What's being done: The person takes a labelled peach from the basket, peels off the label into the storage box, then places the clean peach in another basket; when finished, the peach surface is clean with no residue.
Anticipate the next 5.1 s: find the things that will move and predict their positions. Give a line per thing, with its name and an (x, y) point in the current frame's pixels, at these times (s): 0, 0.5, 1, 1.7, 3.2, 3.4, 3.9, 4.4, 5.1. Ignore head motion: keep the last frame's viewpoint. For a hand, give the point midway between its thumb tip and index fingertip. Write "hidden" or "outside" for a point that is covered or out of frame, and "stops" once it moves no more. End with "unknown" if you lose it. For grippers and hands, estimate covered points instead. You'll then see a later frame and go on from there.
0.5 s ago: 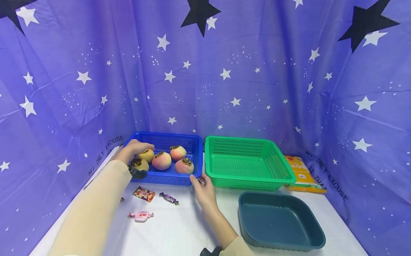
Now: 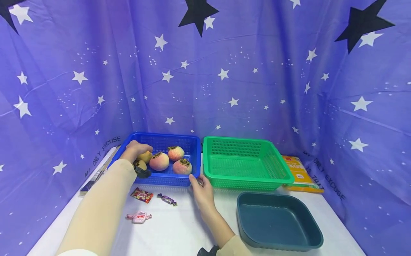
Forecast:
yellow-orange peach: (145, 156) (144, 157) (148, 144) (177, 177) (187, 227) stops
round black and gold label: hidden hidden (144, 137) (172, 171) (187, 219) (187, 218) (186, 220) (185, 219) (196, 218)
left hand: (153, 149) (152, 152) (158, 140) (188, 174) (200, 223) stops
right hand: (204, 175) (201, 175) (202, 174) (202, 174) (203, 185) (198, 193) (191, 213) (192, 216) (208, 215)

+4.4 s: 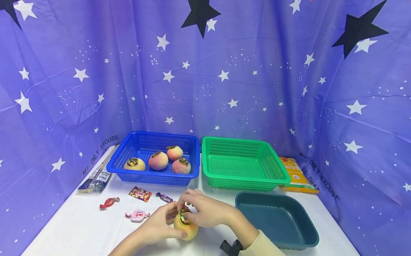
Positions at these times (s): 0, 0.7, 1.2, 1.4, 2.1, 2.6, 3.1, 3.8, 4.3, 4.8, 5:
yellow-orange peach: (186, 226) (186, 225) (187, 225) (186, 225) (186, 225) (186, 225) (187, 225) (202, 226) (224, 181) (232, 163) (230, 162)
round black and gold label: (185, 217) (196, 216) (234, 202) (245, 202) (249, 219) stops
left hand: (195, 221) (197, 221) (197, 221) (197, 222) (197, 222) (198, 223) (198, 223) (213, 224) (235, 179) (243, 160) (240, 159)
right hand: (192, 215) (208, 213) (245, 198) (256, 196) (262, 207) (269, 195) (287, 168) (289, 170) stops

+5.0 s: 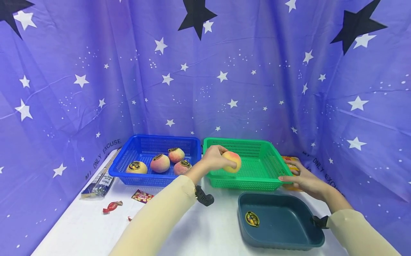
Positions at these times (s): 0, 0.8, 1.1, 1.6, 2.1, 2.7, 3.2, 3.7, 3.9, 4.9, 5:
yellow-orange peach: (231, 162) (224, 172) (223, 171) (221, 170) stops
yellow peach: (137, 169) (137, 169) (137, 169) (137, 169) (137, 169) (137, 169) (137, 169) (141, 169) (143, 170) (149, 157) (152, 153)
round black and gold label: (134, 166) (134, 166) (134, 166) (134, 166) (134, 166) (134, 166) (134, 166) (134, 167) (138, 168) (148, 150) (150, 147)
left hand: (242, 159) (240, 166) (241, 165) (242, 162) (230, 152) (185, 145) (158, 164) (150, 171) (152, 173) (163, 154) (165, 150)
right hand: (292, 169) (292, 170) (292, 169) (266, 168) (236, 187) (206, 193) (203, 184) (200, 180) stops

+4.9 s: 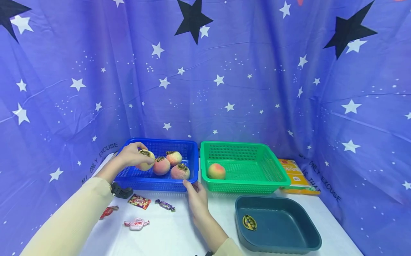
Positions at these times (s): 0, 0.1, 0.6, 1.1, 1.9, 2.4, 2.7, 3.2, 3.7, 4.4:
yellow peach: (145, 160) (148, 156) (172, 189) (185, 225) (186, 228) stops
round black and gold label: (145, 153) (147, 150) (168, 184) (183, 219) (186, 223) (185, 223) (184, 224) (186, 224) (197, 229) (250, 208)
left hand: (159, 157) (162, 153) (183, 185) (197, 221) (197, 224) stops
right hand: (197, 181) (197, 181) (196, 181) (196, 180) (198, 186) (194, 208) (192, 217) (194, 220) (208, 223) (260, 203)

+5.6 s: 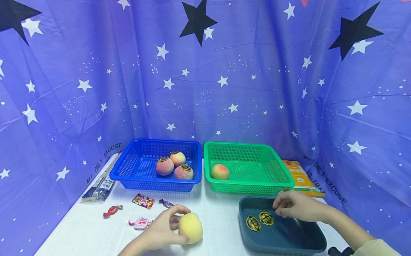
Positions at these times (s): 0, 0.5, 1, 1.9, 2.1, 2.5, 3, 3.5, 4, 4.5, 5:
yellow peach: (191, 228) (191, 229) (192, 227) (234, 169) (239, 163) (246, 165) (250, 171) (255, 174) (244, 165) stops
left hand: (199, 225) (200, 225) (201, 224) (242, 164) (245, 160) (249, 162) (253, 170) (253, 168) (254, 168) (239, 164) (206, 158)
right hand: (285, 210) (292, 174) (295, 174) (292, 174) (292, 174) (293, 175) (293, 175) (293, 175) (293, 174) (269, 176) (238, 186)

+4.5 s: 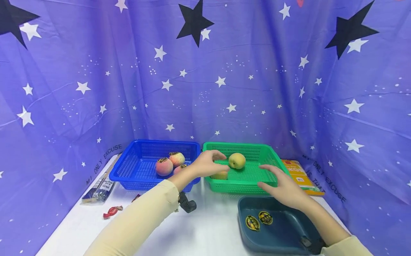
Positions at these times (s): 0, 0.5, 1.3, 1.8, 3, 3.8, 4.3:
pink peach: (164, 166) (164, 166) (164, 166) (163, 167) (160, 165) (180, 175) (188, 218)
left hand: (237, 164) (205, 158) (176, 157) (170, 161) (171, 162) (189, 170) (202, 216)
right hand: (267, 175) (236, 186) (201, 188) (198, 182) (198, 179) stops

